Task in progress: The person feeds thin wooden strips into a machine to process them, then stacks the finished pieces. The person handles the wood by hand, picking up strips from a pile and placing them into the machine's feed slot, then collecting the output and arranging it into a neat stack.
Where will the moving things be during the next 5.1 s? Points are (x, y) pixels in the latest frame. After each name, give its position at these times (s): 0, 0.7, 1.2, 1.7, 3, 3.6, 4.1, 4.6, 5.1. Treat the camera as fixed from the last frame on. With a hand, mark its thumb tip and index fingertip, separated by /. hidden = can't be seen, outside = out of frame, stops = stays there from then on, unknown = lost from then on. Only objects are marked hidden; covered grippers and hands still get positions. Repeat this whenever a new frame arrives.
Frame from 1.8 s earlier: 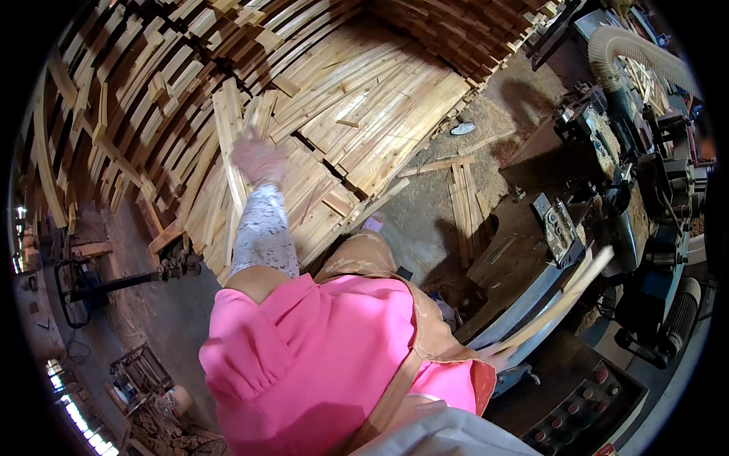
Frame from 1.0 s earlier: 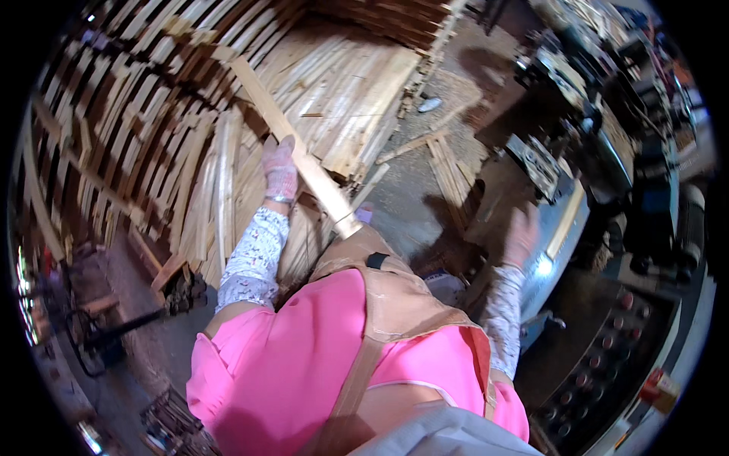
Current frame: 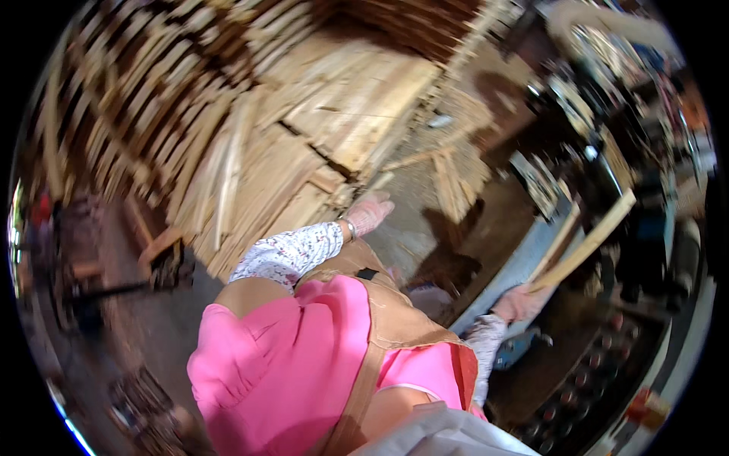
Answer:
pair of wooden strips: (581, 249) (537, 255) hidden hidden hidden hidden hidden hidden hidden
wooden strip: (199, 154) (183, 154) (248, 105) (541, 228) hidden hidden hidden hidden hidden
pair of wooden strips: (233, 165) (233, 165) (233, 165) (233, 165) (534, 282) (559, 303) (532, 276) (550, 280) (554, 242)
left hand: (391, 205)/(386, 196) (215, 144)/(197, 148) (315, 81)/(324, 86) (254, 164)/(226, 152) (414, 216)/(417, 211) (328, 165)/(326, 156) (350, 195)/(351, 184) (316, 185)/(314, 173) (238, 196)/(208, 177)
right hand: (535, 281)/(551, 286) (440, 265)/(458, 257) (452, 164)/(448, 152) (509, 279)/(518, 272) (478, 333)/(496, 336) (495, 327)/(509, 333) (461, 321)/(483, 323) (497, 321)/(513, 330) (519, 291)/(537, 293)

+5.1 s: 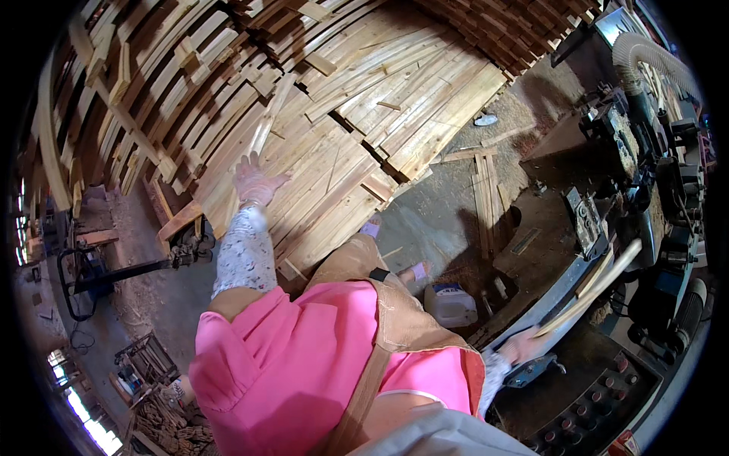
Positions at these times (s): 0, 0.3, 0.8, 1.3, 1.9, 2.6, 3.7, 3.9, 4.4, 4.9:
pair of wooden strips: (587, 296) (550, 328) (592, 282) (607, 261) hidden hidden hidden hidden hidden hidden
pair of wooden strips: (264, 128) (277, 134) (280, 146) (265, 153) (538, 149) (621, 290) (611, 293) (611, 293) hidden hidden
pair of wooden strips: (364, 80) (364, 80) (364, 80) (364, 80) (364, 80) (364, 80) (524, 87) (569, 148) (528, 334) (540, 339)
left hand: (283, 177)/(250, 152) (279, 182)/(258, 165) (262, 200)/(249, 184) (242, 217)/(225, 201) (494, 221)/(497, 204) (427, 146)/(416, 124) (495, 109)/(486, 97) (551, 164)/(542, 159) (515, 330)/(516, 313) (532, 319)/(538, 309)
right hand: (540, 327)/(554, 331) (499, 358)/(512, 363) (569, 294)/(579, 294) (555, 275)/(569, 273) (460, 241)/(499, 218) (562, 309)/(576, 318) (557, 280)/(568, 277) (515, 253)/(543, 242) (457, 361)/(479, 369) (481, 359)/(498, 371)

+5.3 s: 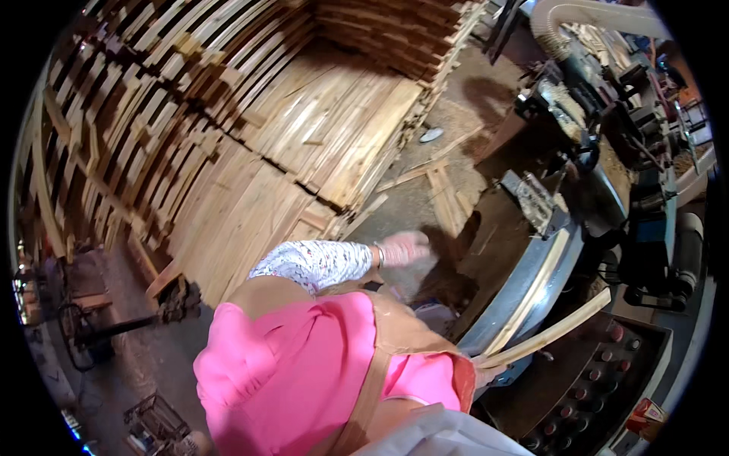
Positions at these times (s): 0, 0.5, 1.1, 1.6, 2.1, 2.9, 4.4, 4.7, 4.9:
pair of wooden strips: (547, 334) (573, 285) (550, 273) (561, 249) (561, 283) hidden hidden hidden hidden
wooden strip: (97, 182) (97, 182) (97, 182) (77, 124) (166, 71) (552, 235) hidden hidden hidden
wooden strip: hidden hidden hidden hidden hidden hidden (584, 249) (568, 251) (544, 283)
wooden strip: (43, 182) (43, 182) (43, 182) (43, 182) (43, 182) (43, 182) (43, 182) (43, 182) (40, 140)
left hand: (427, 254)/(424, 241) (398, 251)/(396, 238) (279, 134)/(268, 114) (94, 165)/(84, 166) (198, 130)/(201, 102) unknown
right hand: (490, 357)/(503, 367) (519, 312)/(535, 318) (511, 312)/(523, 310) (543, 268)/(553, 266) (309, 182)/(306, 146) (531, 271)/(541, 267) (526, 313)/(540, 313) (521, 302)/(539, 300) (502, 329)/(521, 327)

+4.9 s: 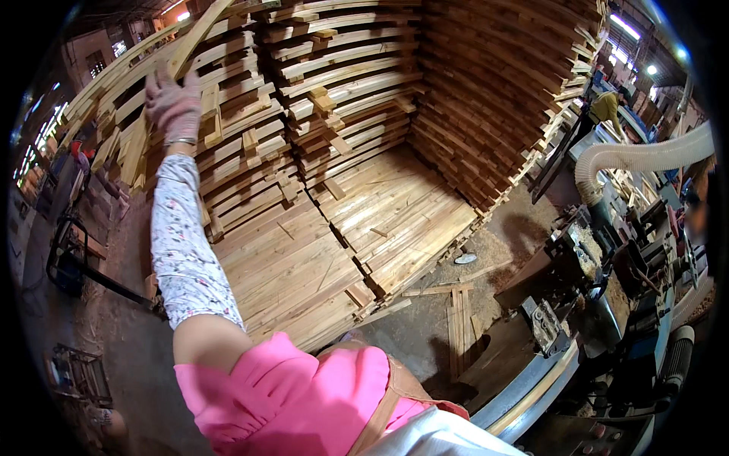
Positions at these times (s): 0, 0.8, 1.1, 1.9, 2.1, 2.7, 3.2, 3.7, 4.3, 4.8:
wooden strip: (535, 393) (566, 366) (566, 366) hidden hidden hidden hidden hidden hidden hidden
wooden strip: (177, 68) (484, 177) (539, 354) hidden hidden hidden hidden hidden hidden hidden
layered stack of wooden strips: (199, 91) (199, 91) (199, 91) (199, 91) (199, 91) (197, 81) (190, 130) (223, 134) (258, 200) (357, 234)
left hand: (191, 71)/(158, 58) (489, 216)/(493, 209) (502, 366)/(507, 358) (133, 222)/(151, 205) (122, 179)/(146, 170) (142, 173)/(153, 168) (134, 280)/(151, 255) (185, 326)/(199, 309) (225, 378)/(234, 362) (372, 294)/(378, 284)
right hand: (487, 430)/(505, 431) (499, 344)/(522, 324) (472, 411)/(495, 407) (506, 296)/(509, 289) (364, 178)/(356, 179) (237, 101)/(216, 110) (263, 179)/(232, 190) (318, 187)/(301, 190) (410, 279)/(394, 276) (457, 263)/(445, 251)

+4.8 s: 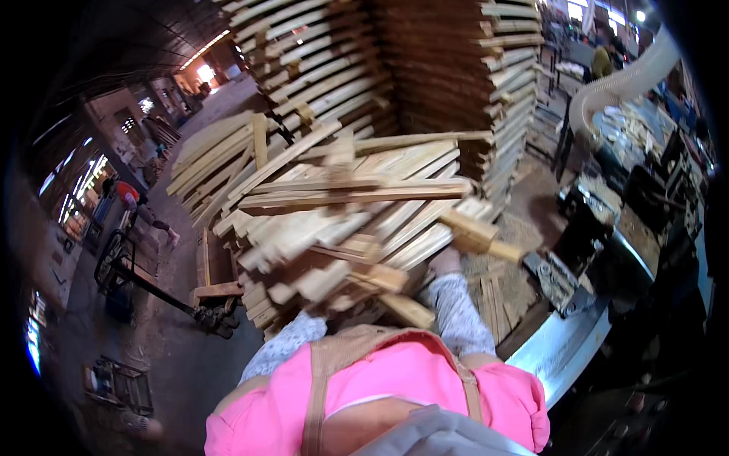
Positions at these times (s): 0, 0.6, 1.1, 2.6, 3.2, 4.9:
layered stack of wooden strips: (353, 222) (368, 260) (357, 235) stops
wooden strip: (353, 199) (372, 260) (364, 221) (569, 326) hidden hidden
pair of wooden strips: (279, 165) (291, 182) (308, 172) (348, 154) (556, 265) (562, 321)
wooden strip: hidden (347, 204) (347, 204) (347, 204) (347, 204) (420, 146)
left hand: (341, 250)/(352, 246) (297, 335)/(309, 330) (297, 200)/(290, 174) (356, 157)/(353, 134) (514, 213)/(521, 193) (407, 197)/(416, 194)
right hand: (454, 238)/(441, 228) (448, 266)/(436, 268) (487, 209)/(490, 194) (536, 310)/(544, 301) (477, 351)/(515, 352) (495, 264)/(498, 253)

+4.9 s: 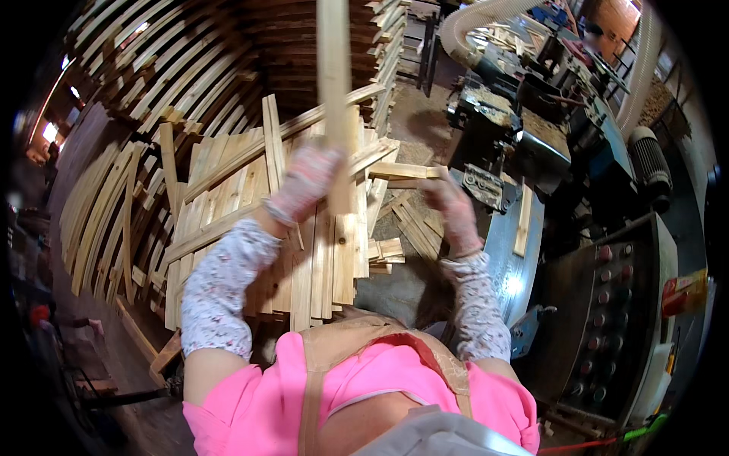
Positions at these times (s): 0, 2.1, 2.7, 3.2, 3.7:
wooden strip: (334, 103) (524, 209) (528, 196) hidden hidden
wooden strip: (285, 131) (305, 121) (390, 135) (522, 246) (526, 216)
pair of wooden strips: (256, 214) (256, 214) (290, 201) (306, 194) (320, 181)
left hand: (338, 160)/(342, 153) (266, 146)/(262, 131) (354, 165)/(365, 148) (251, 236)/(244, 206) (272, 208)/(273, 179)
right hand: (444, 193)/(439, 181) (514, 243)/(518, 236) (442, 220)/(445, 206) (502, 306)/(515, 292) (512, 254)/(515, 241)

